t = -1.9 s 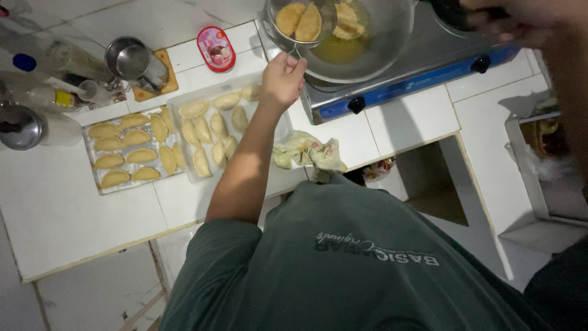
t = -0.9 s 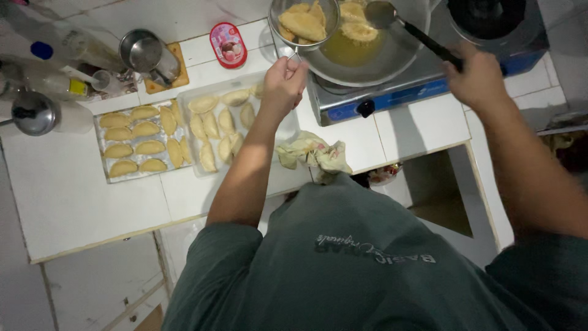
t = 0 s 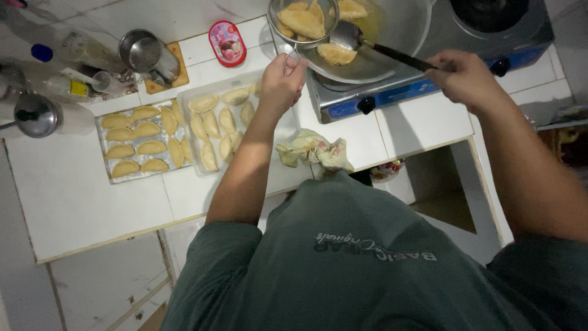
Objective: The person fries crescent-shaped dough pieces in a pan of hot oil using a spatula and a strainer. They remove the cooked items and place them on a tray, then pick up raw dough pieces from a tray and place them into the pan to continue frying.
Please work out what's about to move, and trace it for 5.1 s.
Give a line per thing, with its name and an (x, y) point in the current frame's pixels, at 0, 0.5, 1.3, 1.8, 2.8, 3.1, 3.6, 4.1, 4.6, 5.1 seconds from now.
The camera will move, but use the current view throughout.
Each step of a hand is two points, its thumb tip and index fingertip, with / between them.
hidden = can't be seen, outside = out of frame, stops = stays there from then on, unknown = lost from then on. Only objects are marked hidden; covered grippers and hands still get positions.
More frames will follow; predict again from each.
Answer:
metal mesh strainer: (303, 17) (301, 17) (301, 18) (298, 20) (292, 17) (292, 17) (300, 20) (315, 26) (296, 29) (293, 32)
black-handled metal spatula: (388, 52) (394, 56) (414, 10) (384, 28) (376, 36) (382, 46) (449, 12) (430, 16) (422, 41) (415, 63)
fried crescent pastry: (336, 54) (339, 55) (343, 46) (343, 46) (346, 51) (349, 56) (350, 57) (350, 57) (350, 57) (356, 54)
fried crescent pastry: (352, 9) (352, 9) (352, 9) (344, 21) (330, 38) (327, 47) (381, 11) (322, 20) (298, 29) (296, 30)
left hand: (306, 61)/(298, 70) (304, 60)/(297, 68) (303, 60)/(296, 69) (301, 61)/(294, 70) (296, 59)/(290, 68) (296, 58)/(290, 68) (303, 62)/(295, 70) (316, 67)/(309, 77) (301, 65)/(295, 73) (298, 69)/(291, 79)
right hand: (429, 75)/(426, 69) (431, 91)/(436, 77) (440, 38)/(446, 27) (419, 35)/(419, 40) (427, 40)/(422, 39) (432, 38)/(425, 44) (498, 14)/(503, 23) (459, 22)/(463, 35) (478, 19)/(479, 17) (470, 93)/(476, 80)

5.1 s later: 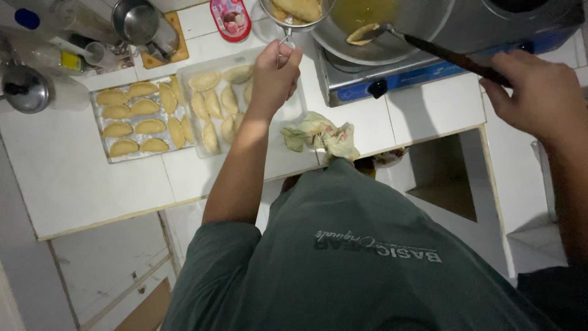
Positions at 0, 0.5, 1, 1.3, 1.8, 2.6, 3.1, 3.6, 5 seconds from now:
metal mesh strainer: (296, 7) (298, 7) (287, 8) (287, 12) (285, 10) (282, 4) (254, 3) (144, 29) (133, 18)
black-handled metal spatula: (427, 47) (409, 25) (455, 2) (438, 4) (410, 6) (398, 26) (398, 10) (399, 17) (439, 38)
fried crescent pastry: (364, 35) (349, 6) (358, 6) (364, 8) (342, 23) (356, 29) outside stops
fried crescent pastry: (299, 7) (301, 6) (290, 8) (293, 11) (290, 10) (284, 3) (258, 2) (145, 27) (138, 26)
left hand: (300, 50)/(292, 61) (300, 48)/(293, 59) (292, 47)/(285, 59) (292, 49)/(285, 61) (290, 47)/(283, 60) (289, 44)/(282, 55) (262, 36)/(255, 46) (165, 57)/(166, 69) (162, 66)/(144, 69)
right hand: (484, 82)/(493, 69) (454, 63)/(459, 57) (472, 21)/(470, 2) (461, 4)/(465, 5) (471, 13)/(469, 17) (438, 53)/(439, 37) (443, 46)/(446, 32) (440, 65)/(444, 55) (450, 94)/(463, 80)

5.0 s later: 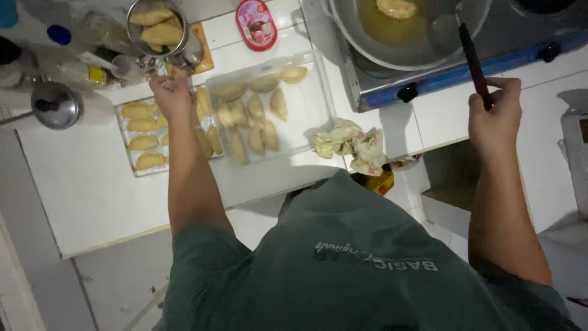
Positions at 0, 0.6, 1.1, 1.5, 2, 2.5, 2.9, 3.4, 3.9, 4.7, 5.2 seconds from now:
metal mesh strainer: (157, 28) (160, 29) (163, 25) (154, 22) (196, 16) (286, 11) (325, 18) (329, 19) (334, 15) outside outside
black-handled metal spatula: (467, 44) (463, 39) (469, 30) (474, 19) (460, 4) outside outside (443, 22) (449, 28) (476, 12) outside
fried crescent pastry: (396, 7) (396, 7) (396, 7) (396, 7) (396, 7) (396, 7) outside (382, 20) (388, 25) outside outside
fried crescent pastry: (162, 35) (164, 36) (167, 32) (159, 31) (201, 26) (286, 22) (322, 30) (325, 31) (330, 27) outside outside
left hand: (183, 74)/(165, 77) (211, 94)/(181, 88) (185, 55)/(192, 62) (177, 58)/(178, 72) (217, 69)/(214, 80) (286, 73)/(281, 83) (316, 80)/(308, 90) (317, 81)/(310, 92) (323, 76)/(316, 88) (350, 52)/(340, 65) (369, 47)/(358, 59)
right hand: (478, 100)/(491, 86) (480, 92)/(493, 81) (487, 75)/(501, 62) (490, 70)/(505, 56) (482, 45)/(494, 38) (491, 24)/(500, 14) (487, 21)/(489, 10) (498, 30)/(490, 30) (510, 42)/(499, 39) (540, 13)/(522, 20) outside

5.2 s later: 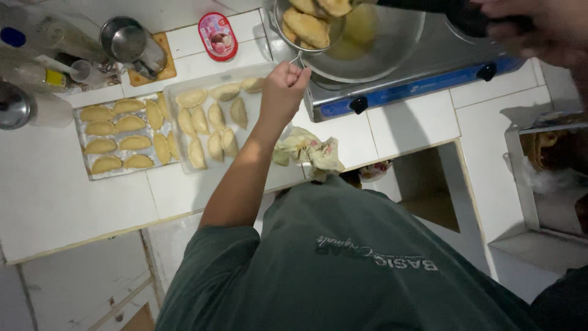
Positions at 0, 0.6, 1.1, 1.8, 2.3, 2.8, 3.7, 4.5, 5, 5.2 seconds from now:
metal mesh strainer: (310, 23) (251, 23) (103, 43) (108, 73) hidden hidden hidden hidden hidden hidden
black-handled metal spatula: (418, 4) (359, 3) (235, 57) (189, 110) (227, 127) (233, 127) (424, 54) (373, 62) (358, 102) (358, 102)
crumpled pale yellow cloth: (309, 152) (309, 152) (309, 152) (309, 152) (309, 152) (309, 152) (290, 141) (219, 169) (121, 189) (124, 187)
fried crescent pastry: (334, 6) (254, 11) (114, 35) hidden hidden hidden hidden hidden hidden hidden
fried crescent pastry: (307, 27) (254, 29) (112, 46) hidden hidden hidden hidden hidden hidden hidden
left hand: (308, 69)/(300, 79) (258, 74)/(253, 84) (131, 79)/(131, 90) (131, 86)/(131, 94) (127, 109)/(105, 108) (219, 196)/(213, 187) (302, 164)/(304, 144) (223, 190)/(211, 173) (134, 195)/(105, 191) (140, 183)/(106, 179)
right hand: (488, 6)/(480, 16) (425, 6)/(413, 8) (333, 77)/(322, 75) (276, 141)/(275, 133) (289, 151)/(289, 141) (293, 153)/(291, 148) (441, 80)/(442, 76) (394, 78)/(399, 75) (382, 103)/(390, 105) (293, 132)/(297, 120)

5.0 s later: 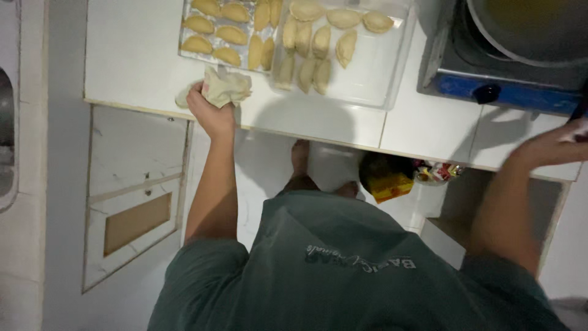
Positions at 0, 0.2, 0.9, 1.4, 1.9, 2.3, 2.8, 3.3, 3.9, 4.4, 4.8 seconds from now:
crumpled pale yellow cloth: (221, 89) (223, 88) (234, 95) stops
raw crescent dough piece: (378, 22) (378, 22) (378, 22) (378, 22) (386, 29) (378, 23) (376, 26) (378, 27) (385, 40) (586, 26) (587, 8)
left hand: (228, 99)/(204, 84) (236, 88)/(207, 70) (318, 73)/(322, 49) (315, 75)/(320, 51) (314, 73)/(320, 51) (323, 67)/(332, 44) (323, 66)/(332, 43) (324, 65)/(333, 42) (336, 62)/(348, 39) (413, 65)/(434, 43) (456, 69)/(484, 44)
right hand: (569, 113)/(580, 120) (426, 99)/(442, 87) (346, 60)/(370, 47) (344, 58)/(370, 39) (387, 48)/(402, 25) (376, 42)/(391, 19) (373, 41)/(385, 24) (378, 35)/(386, 29) (393, 47)/(395, 39) (580, 37)/outside (571, 13)/(587, 3)

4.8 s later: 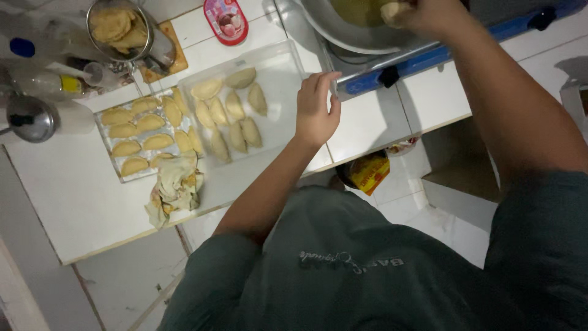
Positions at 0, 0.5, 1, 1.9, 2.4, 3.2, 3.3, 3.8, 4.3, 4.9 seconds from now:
raw crescent dough piece: (395, 13) (378, 29) hidden hidden hidden hidden hidden hidden hidden hidden
raw crescent dough piece: (258, 99) (258, 99) (258, 99) (258, 99) (268, 124) (269, 113) (268, 113) (268, 114) (260, 117) (257, 129)
left hand: (332, 99)/(337, 74) (335, 96)/(338, 71) (316, 89)/(312, 63) (234, 178)/(223, 161) (235, 178)/(225, 160) (274, 133)/(265, 114) (273, 129)/(263, 112) (272, 128)/(264, 110) (269, 129)/(262, 112) (267, 132)/(265, 124)
right hand: (390, 19)/(399, 6) (380, 26)/(383, 17) (381, 77)/(380, 67) (271, 165)/(275, 140) (275, 137)/(280, 122) (273, 118)/(280, 104) (274, 118)/(281, 104) (275, 121)/(278, 109) (271, 123)/(268, 109) (268, 138)/(262, 121)

